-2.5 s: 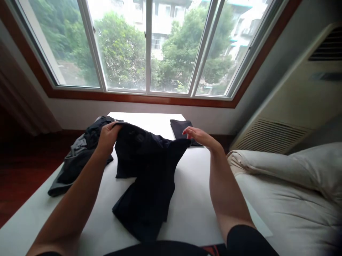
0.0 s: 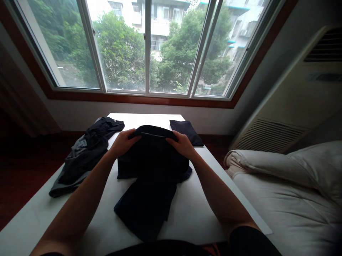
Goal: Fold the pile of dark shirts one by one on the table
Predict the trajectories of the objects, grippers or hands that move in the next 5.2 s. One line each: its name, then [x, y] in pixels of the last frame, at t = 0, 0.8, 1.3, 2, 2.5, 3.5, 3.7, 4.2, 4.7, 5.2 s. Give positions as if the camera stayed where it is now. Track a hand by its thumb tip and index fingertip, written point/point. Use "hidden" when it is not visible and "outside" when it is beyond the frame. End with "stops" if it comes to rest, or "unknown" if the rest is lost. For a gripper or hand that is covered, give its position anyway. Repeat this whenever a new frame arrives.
left hand: [141, 137]/[141, 136] [146, 140]/[145, 136] [146, 140]/[146, 138] [143, 135]/[143, 135] [143, 136]/[142, 136] [140, 135]/[141, 135] [141, 135]/[141, 135] [141, 135]/[141, 136] [142, 135]/[142, 137] [145, 144]/[146, 138]
right hand: [166, 140]/[169, 140] [162, 145]/[165, 146] [163, 144]/[166, 145] [163, 143]/[166, 145] [164, 143]/[165, 143] [166, 147]/[165, 145] [167, 147]/[165, 145] [167, 145]/[164, 143] [167, 143]/[161, 142] [167, 141]/[163, 136]

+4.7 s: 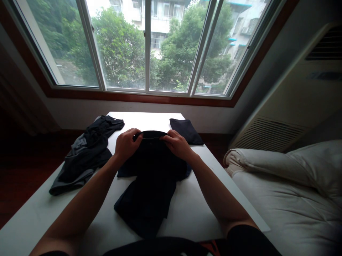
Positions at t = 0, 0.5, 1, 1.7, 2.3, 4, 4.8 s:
navy short-sleeved button-up shirt: [151, 177] [150, 176] [150, 176] [151, 175] [152, 174] [136, 142] [145, 174]
left hand: [141, 134]/[142, 135] [145, 143]/[146, 136] [144, 138]/[143, 137] [140, 133]/[138, 134] [142, 142]/[141, 140] unknown
right hand: [166, 141]/[160, 141] [167, 139]/[163, 135] [166, 140]/[162, 135] [166, 139]/[165, 132] [178, 130]/[176, 132] [208, 41]/[206, 54] [153, 140]/[155, 136]

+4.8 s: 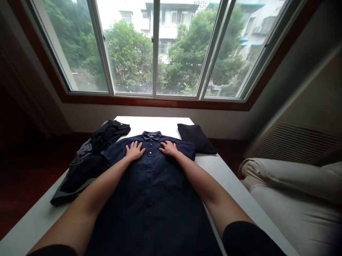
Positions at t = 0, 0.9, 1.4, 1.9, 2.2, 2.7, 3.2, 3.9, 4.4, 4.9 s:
navy short-sleeved button-up shirt: [150, 186] [147, 175] [146, 165] [148, 170] [149, 171] [152, 174] [152, 178] [154, 176] stops
left hand: [145, 148]/[141, 143] [161, 151]/[163, 147] [201, 230]/[200, 222] [207, 242]/[208, 235] [211, 236]/[211, 232] [222, 249]/[222, 240] [127, 144]/[123, 139] [111, 137]/[110, 138] [117, 138]/[115, 136] [137, 130]/[134, 133]
right hand: [160, 148]/[161, 143] [179, 134]/[181, 134] [181, 134]/[182, 133] [175, 131]/[175, 132] [168, 132]/[167, 133] [162, 142]/[168, 136] [165, 141]/[169, 138] [168, 141]/[171, 137] unknown

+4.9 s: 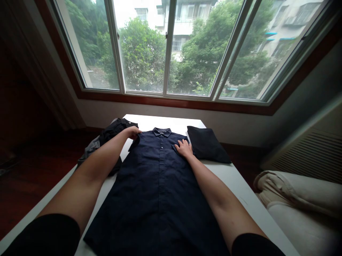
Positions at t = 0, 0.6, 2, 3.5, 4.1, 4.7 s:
navy short-sleeved button-up shirt: [159, 182] [160, 182] [155, 174] [145, 162] [147, 165] [155, 170]
left hand: [144, 131]/[141, 134] [150, 144]/[147, 140] [137, 148]/[134, 142] [168, 221]/[168, 217] [174, 228]/[188, 210] [194, 246]/[208, 251]
right hand: [176, 145]/[179, 141] [175, 145]/[178, 141] [177, 145]/[178, 140] [166, 125]/[167, 125] [155, 137]/[158, 133] [166, 138]/[169, 134]

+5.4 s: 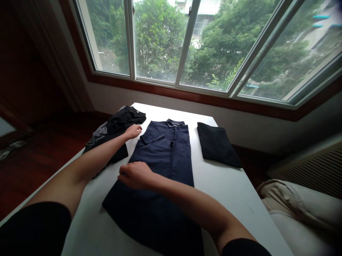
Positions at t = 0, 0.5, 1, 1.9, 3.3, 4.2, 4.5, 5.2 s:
navy short-sleeved button-up shirt: [162, 168] [164, 169] [167, 164] [174, 166] [178, 175] [175, 178] [176, 172] [176, 169]
left hand: [140, 131]/[142, 131] [151, 131]/[153, 128] [154, 124]/[155, 124] [176, 128]/[175, 127] [177, 140]/[180, 139] [166, 136]/[165, 132] [167, 131]/[166, 127] [177, 133]/[175, 129]
right hand: [119, 177]/[122, 174] [107, 211]/[120, 205] [132, 204]/[139, 203] [161, 217]/[166, 218] [163, 225]/[167, 227] [145, 255]/[143, 221] [135, 233]/[141, 217] [157, 239]/[151, 209]

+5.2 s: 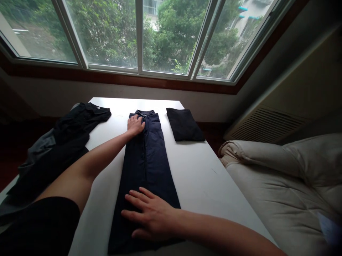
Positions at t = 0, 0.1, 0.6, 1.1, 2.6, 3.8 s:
navy short-sleeved button-up shirt: [146, 161] [147, 161] [147, 166] [147, 165] [144, 176] [142, 217]
left hand: [145, 123]/[143, 119] [151, 129]/[148, 124] [151, 135]/[151, 129] [141, 148]/[151, 145] [114, 229]/[135, 226] [108, 157]/[117, 162]
right hand: [133, 241]/[123, 213] [136, 244]/[126, 215] [143, 247]/[129, 219] [138, 199]/[129, 186] [173, 232]/[160, 227] [180, 174]/[175, 176]

